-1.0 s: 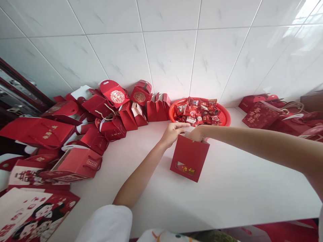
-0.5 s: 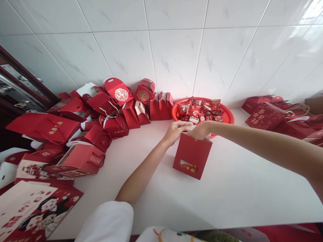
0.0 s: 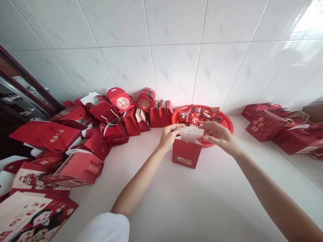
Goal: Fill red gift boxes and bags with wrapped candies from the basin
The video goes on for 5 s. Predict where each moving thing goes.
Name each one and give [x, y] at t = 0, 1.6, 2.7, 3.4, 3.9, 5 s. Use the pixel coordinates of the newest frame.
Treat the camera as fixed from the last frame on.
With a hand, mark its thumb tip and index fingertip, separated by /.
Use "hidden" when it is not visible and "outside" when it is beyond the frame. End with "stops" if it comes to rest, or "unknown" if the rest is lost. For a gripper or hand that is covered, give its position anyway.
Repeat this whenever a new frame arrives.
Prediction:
red gift bag with window: [187, 150] [190, 143] [190, 142] [189, 138] [189, 139] [190, 141]
right hand: [203, 136]/[200, 126] [200, 119]/[196, 118] [203, 119]/[201, 117] [202, 117]/[201, 127] [200, 118]/[200, 127] [207, 121]/[203, 126]

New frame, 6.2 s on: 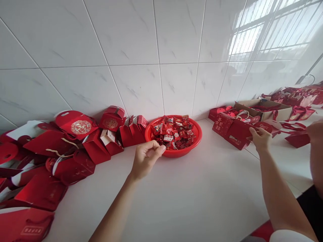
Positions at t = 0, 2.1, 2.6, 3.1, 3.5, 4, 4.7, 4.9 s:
small red gift box with white interior: [113, 119] [115, 123] [126, 128] [157, 177] [164, 183] [164, 184] [167, 181] [168, 181]
left hand: [164, 146]/[158, 158] [113, 111]/[112, 110] [117, 103]/[113, 115] [146, 153]/[147, 163] [152, 162]/[154, 164] [165, 173]/[158, 163] [148, 193]/[159, 161] [153, 191]/[161, 160]

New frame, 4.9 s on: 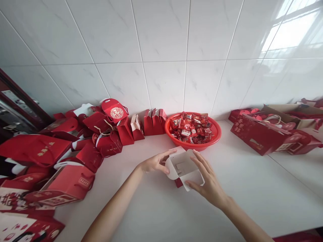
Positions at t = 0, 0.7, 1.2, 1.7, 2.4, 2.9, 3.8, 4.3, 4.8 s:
left hand: [170, 174]/[178, 150] [175, 174]/[178, 149] [177, 175]/[178, 149] [171, 146]/[172, 141] [182, 131]/[186, 122] [183, 125]/[188, 121] [186, 122]/[189, 121] [184, 119]/[187, 117] [188, 127]/[189, 120]
right hand: [187, 179]/[191, 156] [190, 176]/[191, 158] [200, 160]/[199, 156] [199, 124]/[198, 127] [198, 124]/[196, 125] [198, 123]/[197, 123] [198, 123]/[198, 123] [199, 123]/[196, 123] [197, 122]/[198, 120]

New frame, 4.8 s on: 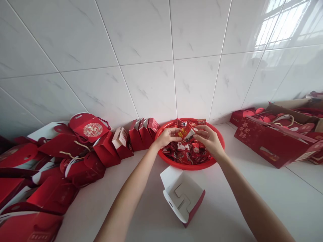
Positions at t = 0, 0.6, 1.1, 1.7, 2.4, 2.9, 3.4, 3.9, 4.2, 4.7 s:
bunch of red wrapped candies: [187, 132] [202, 138] [202, 139] [202, 138] [201, 139] [201, 140] [201, 140] [201, 140] [201, 140] [198, 141]
left hand: [183, 140]/[184, 131] [179, 141]/[178, 144] [183, 149]/[182, 143] [184, 141]/[186, 138] [177, 147]/[182, 145] [173, 139]/[179, 139] [178, 140]/[180, 140] [175, 139]/[179, 136] [174, 150]/[179, 147] [183, 138]/[182, 137]
right hand: [193, 135]/[194, 131] [204, 127]/[210, 131] [203, 129]/[207, 130] [202, 129]/[204, 132] [201, 131]/[205, 133] [200, 131]/[201, 131] [200, 131]/[200, 131] [199, 132]/[200, 133] [199, 132]/[200, 132] [197, 132]/[197, 133]

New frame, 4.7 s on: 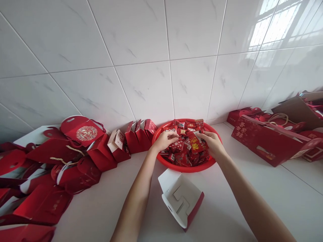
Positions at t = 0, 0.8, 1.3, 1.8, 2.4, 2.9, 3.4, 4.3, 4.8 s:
bunch of red wrapped candies: [196, 143] [195, 142] [197, 141] [198, 141] [198, 141] [195, 142] [197, 138] [203, 135] [204, 136]
left hand: [181, 139]/[180, 139] [178, 133]/[180, 132] [178, 140]/[178, 142] [171, 149]/[171, 147] [173, 141]/[179, 137] [178, 139]/[180, 133] [179, 138]/[181, 134] [171, 148]/[176, 149] [175, 141]/[179, 143]
right hand: [194, 133]/[195, 134] [192, 135]/[194, 134] [195, 134]/[196, 132] [196, 134]/[198, 133] [195, 134]/[197, 132] [194, 135]/[195, 133] [198, 131]/[199, 130] [206, 129]/[208, 128] [205, 129]/[207, 128]

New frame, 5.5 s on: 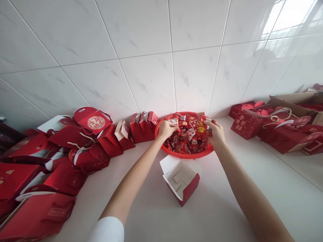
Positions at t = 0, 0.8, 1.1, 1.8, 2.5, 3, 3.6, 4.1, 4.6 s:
bunch of red wrapped candies: [201, 127] [192, 134] [192, 137] [195, 148] [196, 143] [198, 141] [201, 138] [198, 139] [186, 147]
small red wrapped candy: hidden [172, 139] [170, 142] [173, 151] [182, 191] [182, 191] hidden hidden hidden
red candy with gold print: hidden hidden hidden hidden [177, 158] [178, 186] [178, 186] hidden hidden
red candy with white dots: hidden hidden hidden hidden hidden hidden [179, 154] [182, 184] [182, 184]
left hand: [178, 129]/[179, 129] [169, 135]/[175, 132] [166, 137]/[173, 135] [179, 155]/[179, 154] [178, 157]/[183, 146] [180, 156]/[183, 140] [181, 155]/[185, 142] [179, 161]/[185, 153] [177, 159]/[179, 153]
right hand: [203, 121]/[205, 120] [193, 125]/[191, 124] [193, 128]/[192, 126] [192, 142]/[190, 139] [195, 136]/[195, 134] unknown

